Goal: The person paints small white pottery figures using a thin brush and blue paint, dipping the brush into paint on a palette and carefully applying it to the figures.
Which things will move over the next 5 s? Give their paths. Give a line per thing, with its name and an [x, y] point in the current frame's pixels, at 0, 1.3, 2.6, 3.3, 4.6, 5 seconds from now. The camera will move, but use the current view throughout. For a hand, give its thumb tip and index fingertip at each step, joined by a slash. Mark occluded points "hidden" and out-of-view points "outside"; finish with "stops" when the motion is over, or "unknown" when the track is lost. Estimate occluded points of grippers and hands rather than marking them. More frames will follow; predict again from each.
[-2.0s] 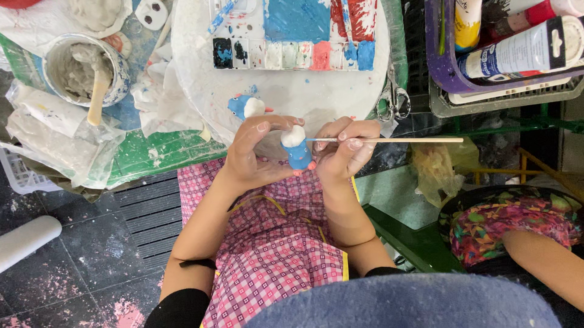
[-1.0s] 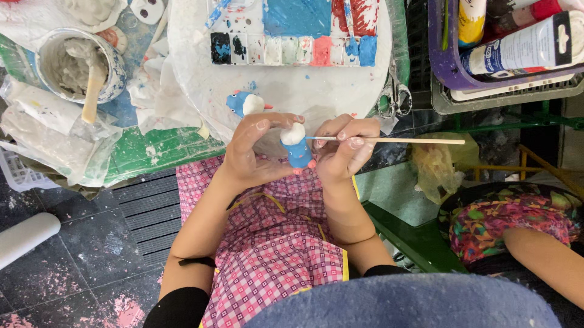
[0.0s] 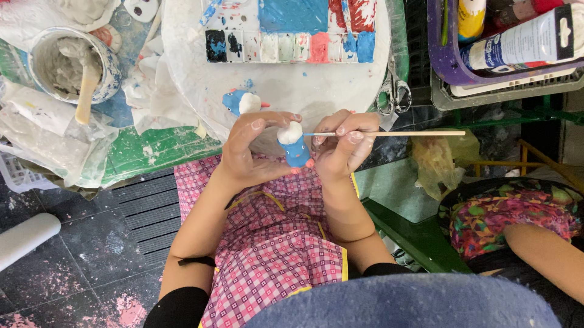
thin wooden paintbrush: [384, 134] [384, 135] [385, 132] [384, 130] [451, 99] [378, 109]
right hand: [355, 131]/[345, 127] [355, 135]/[344, 129] [357, 131]/[345, 126] [356, 130]/[344, 128] [409, 81]/[402, 82] [352, 116]/[341, 119]

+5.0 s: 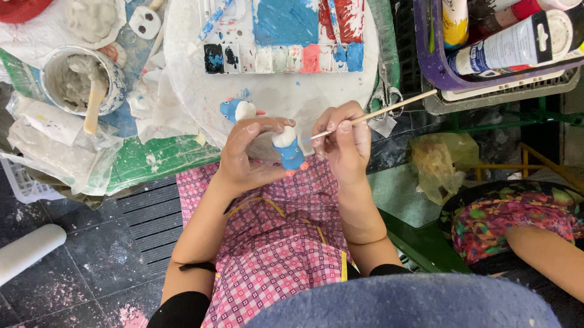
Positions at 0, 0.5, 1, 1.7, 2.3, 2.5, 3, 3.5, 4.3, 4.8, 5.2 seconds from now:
blue and white pottery figure: [288, 149] [289, 148] [289, 147] [292, 144] [302, 140] [305, 140] [312, 136] [313, 135] [306, 120] stops
thin wooden paintbrush: [371, 115] [366, 109] [367, 108] [387, 130] [330, 156] [335, 156] [353, 152] [345, 144] [432, 124] [426, 40] [429, 110]
left hand: [300, 174]/[257, 125] [300, 175]/[257, 124] [300, 175]/[257, 125] [302, 162]/[273, 127] [293, 146]/[303, 116] [298, 151]/[301, 119] [304, 171]/[267, 116] [311, 158]/[288, 134] [297, 132]/[284, 127] [299, 134]/[288, 129] [302, 134]/[287, 132]
right hand: [347, 121]/[336, 125] [339, 118]/[328, 123] [337, 118]/[328, 122] [368, 124]/[360, 123] [290, 151]/[321, 130] [296, 151]/[327, 128] [319, 149]/[334, 124] [322, 147]/[321, 114] [407, 97]/[388, 88] [382, 45]/[385, 51] [395, 89]/[395, 90]

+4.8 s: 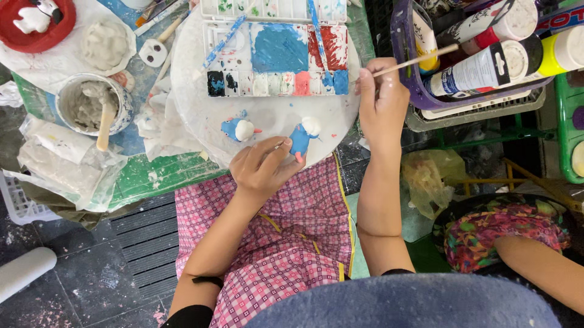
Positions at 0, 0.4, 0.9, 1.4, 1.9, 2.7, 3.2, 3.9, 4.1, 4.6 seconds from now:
thin wooden paintbrush: [404, 65] [411, 125] [360, 180] [360, 179] [359, 177] [357, 180] [360, 180] [362, 179] stops
left hand: [296, 149]/[286, 145] [299, 149]/[285, 147] [303, 154]/[287, 146] stops
right hand: [366, 69]/[369, 74] [380, 107]/[381, 107] [339, 168]/[346, 160] [339, 165]/[346, 158] [340, 163]/[347, 157] [338, 167]/[347, 159] [342, 164]/[351, 158] stops

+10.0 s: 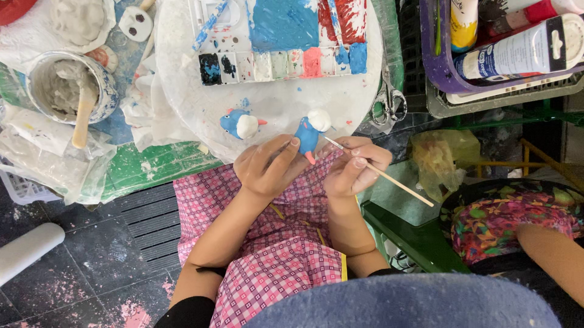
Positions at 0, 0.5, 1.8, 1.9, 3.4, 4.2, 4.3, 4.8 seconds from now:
thin wooden paintbrush: [377, 170] [381, 174] [361, 176] [361, 176] [379, 172] [375, 176] stops
right hand: [360, 159]/[361, 148] [361, 161]/[363, 151] [341, 163]/[351, 152] [343, 163]/[352, 153] [366, 161]/[364, 153] [359, 162]/[360, 153] [357, 161]/[359, 151] [349, 158]/[358, 150]

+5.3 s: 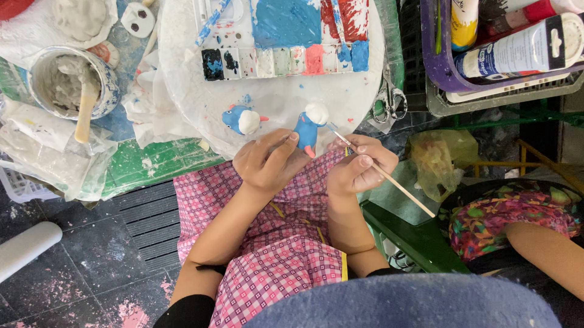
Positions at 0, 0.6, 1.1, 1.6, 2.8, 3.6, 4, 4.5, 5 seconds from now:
blue and white pottery figure: [310, 126] [310, 126] [310, 126] [311, 126] [278, 156] [266, 161] [263, 162] stops
thin wooden paintbrush: [382, 172] [378, 170] [377, 173] [395, 172] [366, 164] [349, 181] [346, 190] stops
left hand: [312, 146]/[294, 138] [310, 146]/[294, 138] [311, 146]/[293, 138] [308, 140]/[290, 138] [259, 169]/[274, 177] [249, 166]/[268, 176] [246, 166]/[257, 186] [246, 166]/[260, 188] [248, 173]/[262, 189]
right hand: [365, 158]/[368, 148] [361, 155]/[363, 146] [359, 158]/[362, 148] [386, 162]/[380, 151] [355, 163]/[350, 158] [326, 180]/[332, 168] [314, 183]/[327, 173] [311, 180]/[325, 172] [313, 178]/[326, 170]

